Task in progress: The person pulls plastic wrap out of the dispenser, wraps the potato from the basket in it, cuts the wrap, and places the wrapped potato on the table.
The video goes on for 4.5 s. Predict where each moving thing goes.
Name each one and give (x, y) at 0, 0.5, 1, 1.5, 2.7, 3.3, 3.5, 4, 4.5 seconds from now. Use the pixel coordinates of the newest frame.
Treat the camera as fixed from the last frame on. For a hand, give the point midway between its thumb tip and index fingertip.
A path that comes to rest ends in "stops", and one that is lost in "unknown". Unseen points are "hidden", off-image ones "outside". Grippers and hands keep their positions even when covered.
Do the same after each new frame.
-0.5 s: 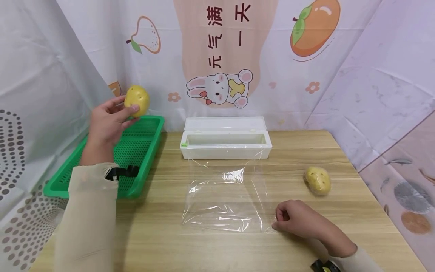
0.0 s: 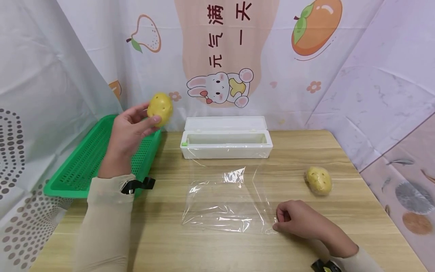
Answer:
yellow potato: (160, 109) (184, 128) (209, 151) (223, 173) (230, 187) stops
left hand: (151, 111) (175, 132) (201, 154) (217, 174) (222, 184) (222, 183) (223, 183) (198, 193) (187, 217)

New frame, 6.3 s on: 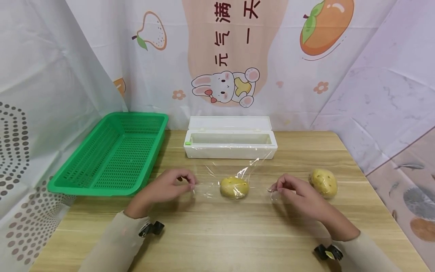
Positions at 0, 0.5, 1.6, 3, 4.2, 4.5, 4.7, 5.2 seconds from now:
left hand: (191, 188) (191, 182) (194, 176) (199, 189) (201, 196) (198, 194) (198, 193) (211, 187)
right hand: (279, 191) (281, 190) (272, 181) (267, 186) (267, 192) (269, 190) (271, 187) (262, 185)

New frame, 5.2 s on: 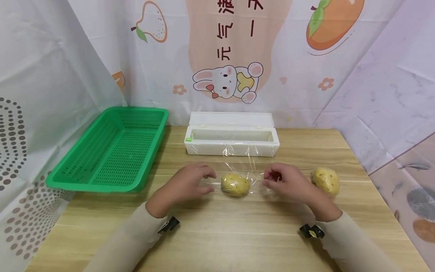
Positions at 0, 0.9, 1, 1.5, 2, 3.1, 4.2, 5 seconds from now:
yellow potato: (235, 185) (236, 184) (235, 184) (235, 183) (235, 182) (234, 178) (235, 174) (234, 170)
clear plastic wrap sheet: (234, 177) (234, 174) (234, 174) (234, 173) (234, 172) (233, 169) (233, 168) (233, 164)
left hand: (212, 185) (228, 186) (228, 185) (228, 184) (227, 182) (229, 179) (225, 171) (225, 170)
right hand: (264, 184) (242, 189) (242, 188) (242, 188) (241, 186) (240, 180) (239, 174) (242, 169)

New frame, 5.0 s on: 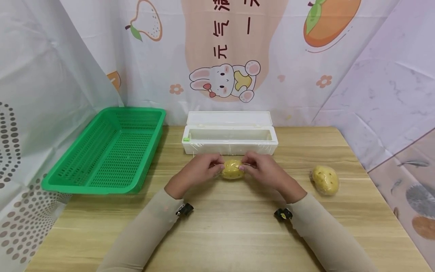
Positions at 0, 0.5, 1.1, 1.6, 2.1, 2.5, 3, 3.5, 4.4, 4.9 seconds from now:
clear plastic wrap sheet: (231, 164) (231, 163) (232, 162) (231, 161) (232, 161) (231, 161) (231, 161) (232, 163) (231, 163) (207, 164)
left hand: (223, 170) (224, 170) (222, 164) (220, 161) (212, 165) (208, 163) (200, 163) (194, 165) (191, 161) (188, 154)
right hand: (240, 168) (239, 166) (240, 163) (247, 163) (252, 162) (254, 164) (263, 165) (267, 164) (269, 159) (252, 148)

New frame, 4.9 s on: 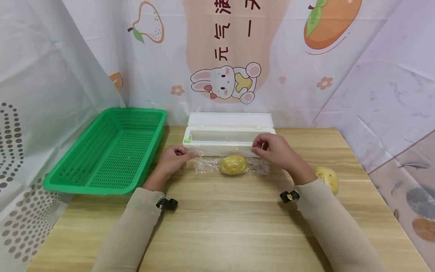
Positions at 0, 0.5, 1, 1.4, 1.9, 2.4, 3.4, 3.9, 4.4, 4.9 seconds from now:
small green slide cutter: (187, 141) (187, 141) (187, 141) (187, 139) hidden hidden hidden hidden (224, 142) (228, 142)
left hand: (189, 154) (190, 140) stops
right hand: (253, 149) (216, 142) (194, 140) (184, 140) (185, 142) (190, 142) (198, 140) (208, 141) (223, 142) (228, 144)

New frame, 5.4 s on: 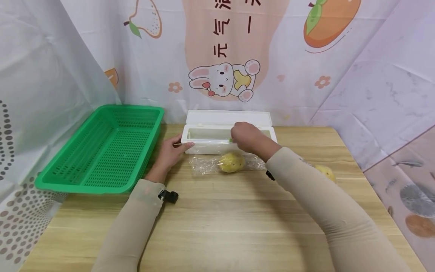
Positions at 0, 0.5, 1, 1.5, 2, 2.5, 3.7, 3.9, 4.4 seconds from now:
small green slide cutter: (232, 141) (254, 141) (269, 142) (273, 140) stops
left hand: (186, 137) (187, 138) (187, 138) (186, 138) (185, 137) (184, 141) (187, 155) (190, 157) (191, 159)
right hand: (234, 141) (255, 143) (269, 144) (276, 142) (273, 141) (268, 155) (255, 156) stops

